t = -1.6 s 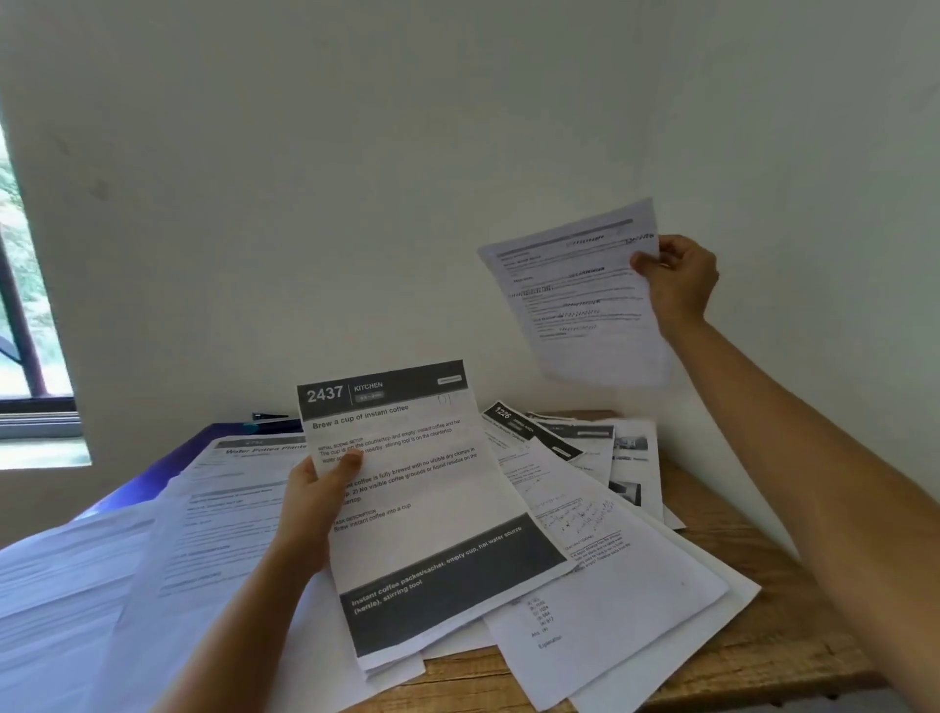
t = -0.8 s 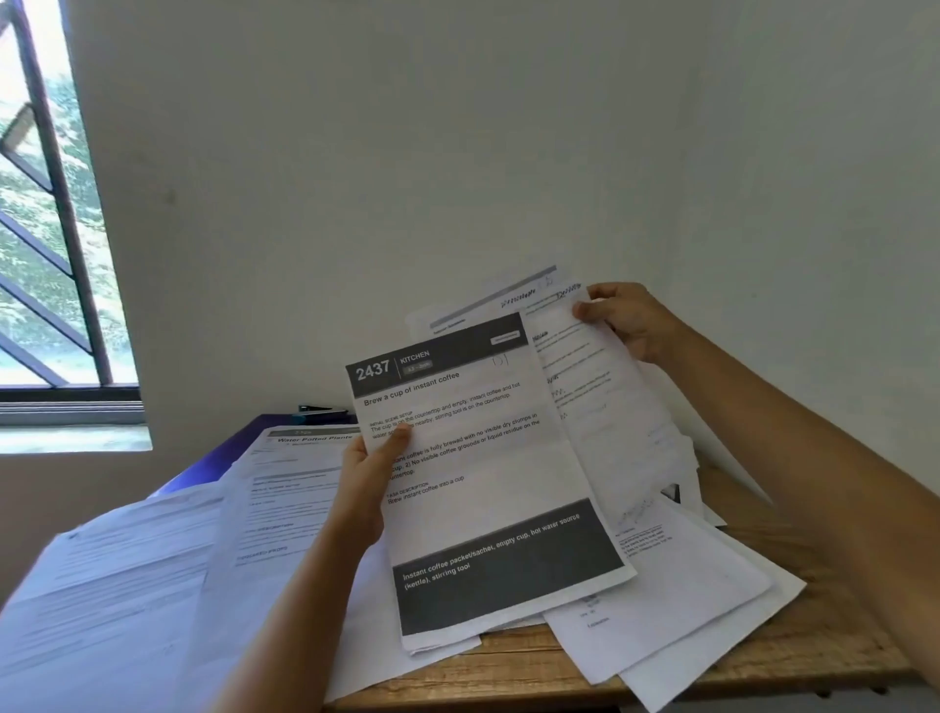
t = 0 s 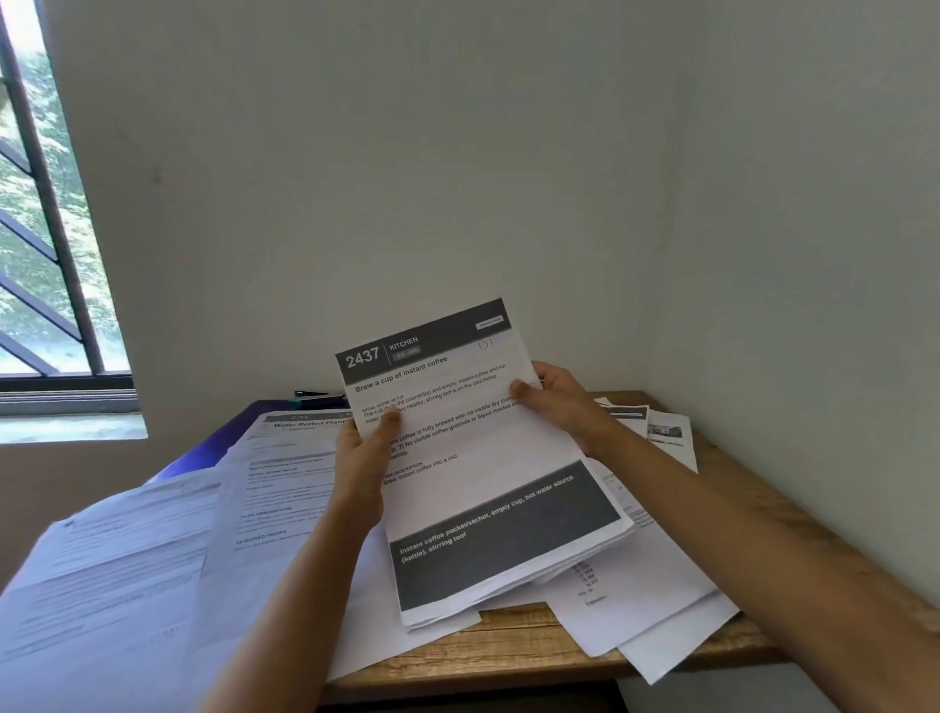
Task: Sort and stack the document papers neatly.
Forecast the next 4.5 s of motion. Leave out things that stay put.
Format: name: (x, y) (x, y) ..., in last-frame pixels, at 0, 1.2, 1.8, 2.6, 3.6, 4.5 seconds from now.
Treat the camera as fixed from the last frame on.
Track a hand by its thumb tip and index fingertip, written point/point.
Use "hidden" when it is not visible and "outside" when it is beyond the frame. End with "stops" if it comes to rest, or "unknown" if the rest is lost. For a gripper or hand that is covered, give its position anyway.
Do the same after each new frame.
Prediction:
paper stack with 2437 coffee cover sheet: (470, 448) (462, 482) (446, 478) (449, 473) (458, 450) (439, 415)
1226 sheet with black bands: hidden (551, 417) (537, 409) (580, 421) (563, 288) (528, 339)
left hand: (396, 412)/(388, 411) (391, 466)/(393, 467) (395, 434)/(393, 426) (397, 427)/(397, 423) (395, 405)/(397, 399) (376, 395)/(380, 383)
right hand: (510, 378)/(503, 378) (608, 425)/(614, 430) (601, 428)/(610, 427) (607, 425)/(609, 414) (629, 241)/(627, 235) (516, 278)/(506, 280)

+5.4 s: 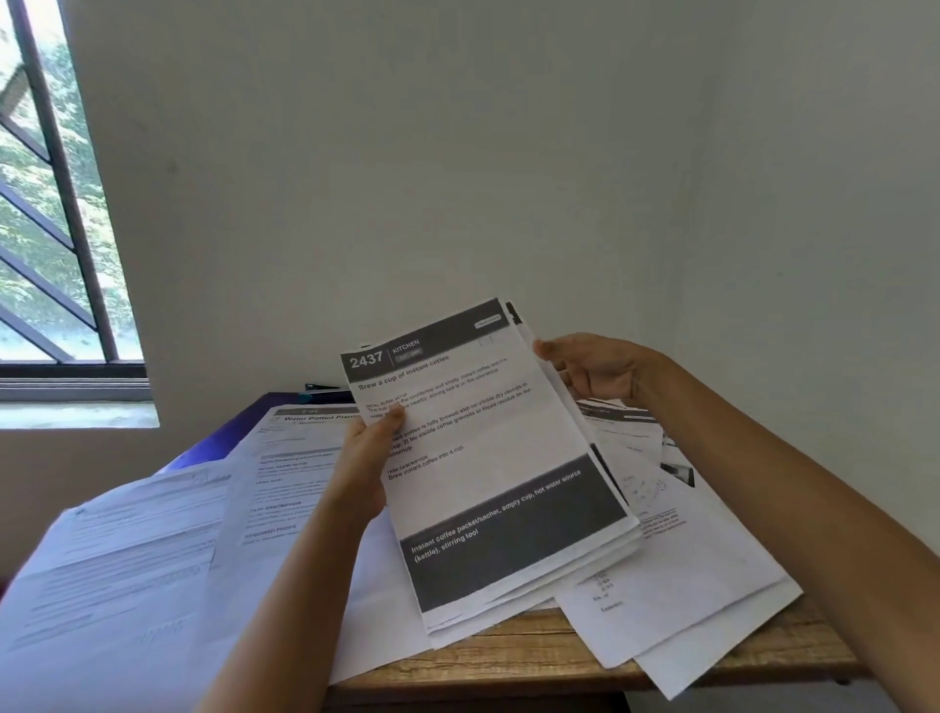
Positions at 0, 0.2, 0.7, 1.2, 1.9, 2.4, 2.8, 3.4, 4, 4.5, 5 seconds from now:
paper stack with 2437 coffee cover sheet: (473, 448) (487, 465) (495, 483) (484, 490) (478, 493) (478, 493) (475, 493) (476, 492) (477, 493) (478, 486) (489, 472)
1573 kitchen sheet with dark bands: hidden hidden hidden hidden hidden hidden hidden (639, 447) (639, 435) (631, 396) (657, 289)
sheet with photos and QR code: (676, 463) (676, 463) (676, 463) (676, 463) (650, 441) (655, 433) (646, 421) (634, 420) stops
left hand: (403, 409)/(403, 406) (418, 416)/(426, 416) (428, 421)/(446, 431) (426, 446)/(422, 427) (427, 445)/(422, 423) (425, 446)/(422, 424) (425, 445)/(421, 422) (426, 445)/(422, 421) (427, 442)/(421, 419) (423, 436)/(418, 417) (423, 421)/(424, 409)
right hand: (531, 348)/(515, 366) (529, 406)/(511, 392) (533, 435)/(517, 425) (586, 410)/(594, 406) (658, 424)/(661, 422) (674, 435)/(677, 423) (653, 422)/(633, 414) (682, 436)/(688, 432) (656, 429)/(654, 416) (672, 390)/(671, 382) (726, 273)/(730, 278)

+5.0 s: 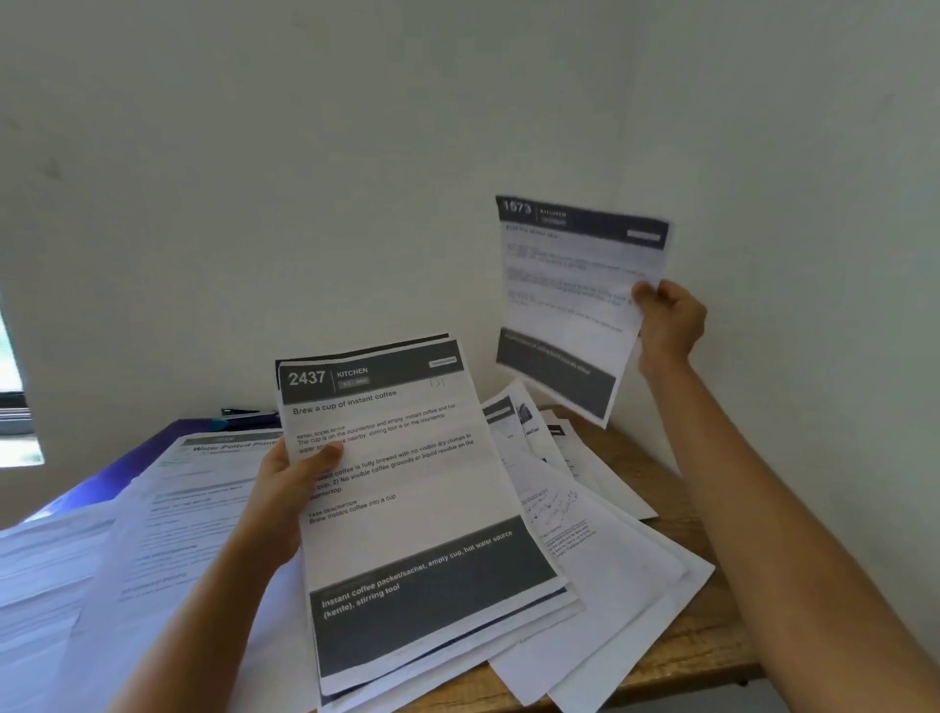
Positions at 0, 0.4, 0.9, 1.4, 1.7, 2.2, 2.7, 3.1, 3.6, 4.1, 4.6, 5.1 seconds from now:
paper stack with 2437 coffee cover sheet: (408, 497) (409, 482) (407, 484) (405, 484) (385, 455) (388, 482) (394, 492) (398, 502) (393, 498) stops
1573 kitchen sheet with dark bands: (573, 306) (535, 288) (490, 384) (496, 426) (493, 407) hidden hidden hidden hidden hidden hidden hidden
white sheet with faint print and small picture: (605, 473) (605, 473) (605, 473) hidden hidden hidden hidden (598, 472) (595, 447) (578, 402) (570, 412) (599, 469)
printed sheet with black header and footer: (558, 432) (558, 432) (558, 432) (558, 432) (558, 432) (558, 432) (558, 432) (558, 432) (558, 422) (559, 412) (554, 416) (552, 423)
left hand: (337, 447)/(338, 433) (338, 440)/(338, 424) (331, 438)/(333, 418) (324, 431)/(327, 418) (310, 426)/(314, 413) (311, 448)/(307, 439) (331, 449)/(334, 444) (346, 464)/(341, 452) (343, 463)/(340, 450) stops
right hand: (634, 290)/(637, 296) (594, 249)/(596, 241) (518, 353)/(509, 352) (495, 388)/(473, 398) (485, 410)/(468, 409) (471, 429)/(453, 441) (472, 469)/(452, 467) (583, 459)/(599, 444) (592, 447)/(598, 439) (619, 427)/(623, 428) (607, 435)/(611, 430) (574, 435)/(549, 425)

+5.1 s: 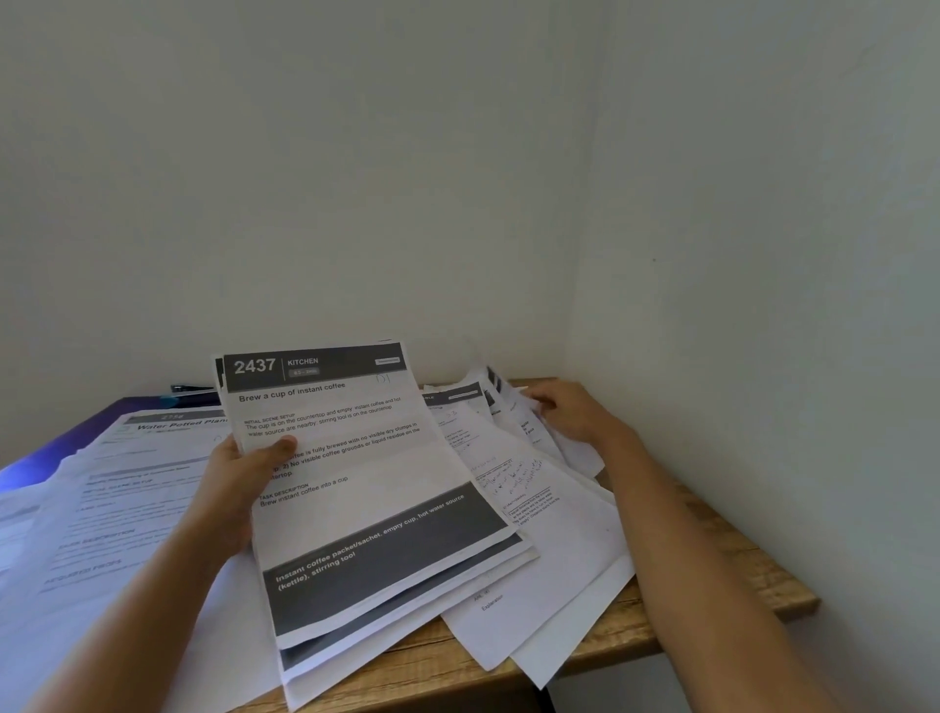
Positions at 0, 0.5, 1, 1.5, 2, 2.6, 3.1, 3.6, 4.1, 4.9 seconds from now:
paper stack with 2437 coffee cover sheet: (350, 470) (348, 474) (347, 470) (348, 463) (348, 436) (396, 392) (471, 353) (589, 476) (602, 492) (602, 492)
sheet with photos and QR code: (496, 403) (493, 396) (467, 414) stops
white sheet with faint print and small picture: (566, 441) (521, 400) (541, 411) (547, 417) hidden hidden hidden (505, 401) stops
math worksheet with handwriting: (529, 517) (529, 517) (529, 517) (529, 517) (529, 517) (529, 517) (529, 517) (529, 517) (427, 535) (399, 482)
white task sheet with bold headings: (570, 625) (570, 625) (570, 625) (570, 625) (570, 625) (570, 625) (570, 625) (570, 625) (558, 648) (480, 625)
left hand: (295, 439)/(288, 423) (296, 441)/(290, 424) (295, 439)/(288, 421) (294, 432)/(290, 420) (294, 401)/(291, 385) (341, 377)/(338, 364) (389, 368)/(388, 366) (378, 463)/(343, 439) (392, 466)/(345, 437) (343, 416)/(339, 402)
right hand: (541, 408)/(517, 398) (523, 435)/(508, 422) (540, 429)/(550, 420) (553, 415)/(560, 410) (448, 407)/(436, 400) (499, 405)/(485, 380) (571, 367)/(554, 348) (669, 465)/(670, 461) (499, 441)/(516, 405) (482, 463)/(492, 435)

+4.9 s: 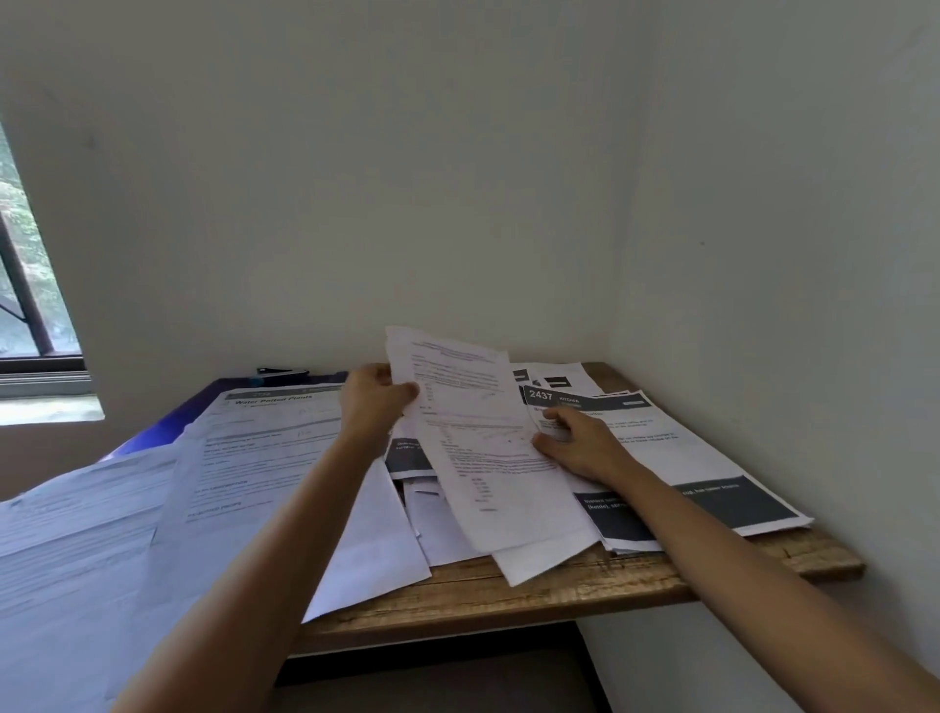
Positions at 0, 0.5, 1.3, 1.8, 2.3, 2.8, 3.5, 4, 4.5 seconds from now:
math worksheet with handwriting: (473, 434) (411, 438) (442, 436) (447, 488) (424, 473) (399, 478) (383, 476) stops
white task sheet with bold headings: (540, 556) (446, 567) (315, 456) (325, 457) (315, 450) hidden hidden hidden hidden
3638 dressing table sheet with dark bands: (411, 448) (411, 448) (411, 448) (411, 448) (411, 448) (411, 448) (483, 423) (484, 405) (557, 304)
left hand: (411, 390)/(407, 378) (341, 392)/(340, 389) (308, 385)/(310, 386) (302, 376)/(307, 379) (321, 376)/(343, 377) (339, 407)/(332, 391) (326, 409)/(317, 392) (323, 407)/(314, 393) (316, 405)/(316, 398)
right hand: (534, 435)/(543, 412) (507, 411)/(519, 399) (501, 387)/(494, 375) (484, 418)/(478, 406) (477, 418)/(485, 405) (484, 416)/(495, 403) (479, 437)/(505, 418) (505, 413)/(516, 392) (599, 358)/(596, 356)

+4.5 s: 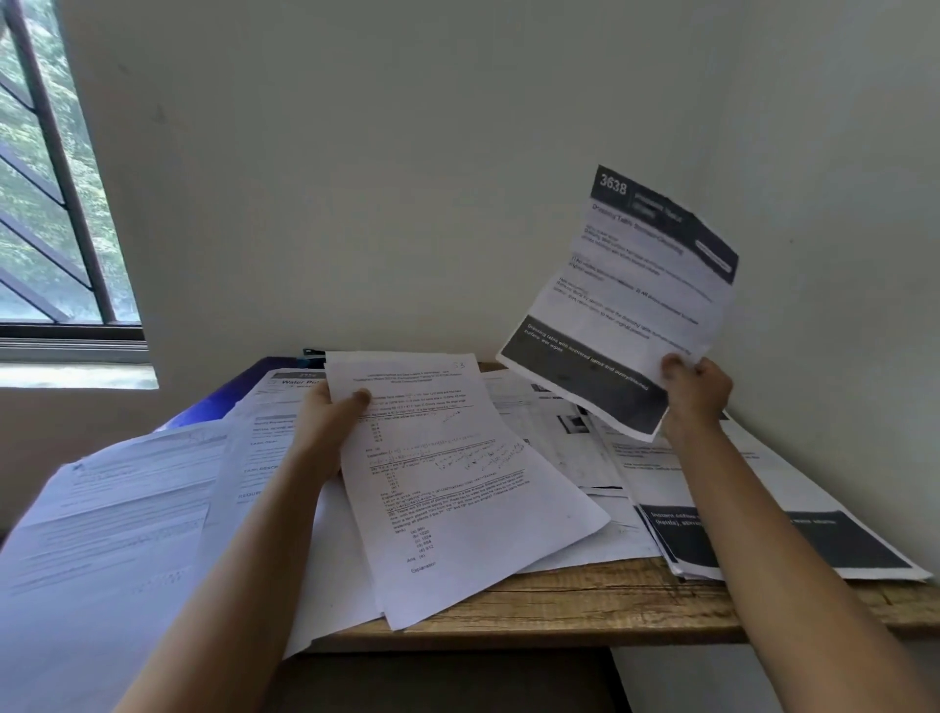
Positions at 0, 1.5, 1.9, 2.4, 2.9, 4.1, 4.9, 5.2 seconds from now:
sheet with photos and QR code: (546, 423) (546, 423) (548, 424) (532, 395) (577, 229) (443, 434) (491, 264) (485, 328)
math worksheet with handwriting: (438, 473) (483, 574) (483, 576) (488, 574) (488, 567) (491, 575) hidden hidden
3638 dressing table sheet with dark bands: (629, 301) (447, 429) (444, 427) (441, 423) (436, 431) hidden hidden hidden
left hand: (365, 391)/(366, 384) (380, 395)/(375, 379) (381, 394)/(377, 380) (382, 393)/(375, 380) (380, 398)/(378, 382) (377, 388)/(377, 375) (431, 238)/(437, 236) (440, 345)/(438, 333)
right hand: (665, 363)/(664, 359) (581, 379)/(604, 382) (566, 408)/(590, 391) (567, 354)/(576, 353) (645, 247)/(656, 262) (485, 375)/(499, 372) (543, 288)/(541, 268) (536, 355)/(526, 338)

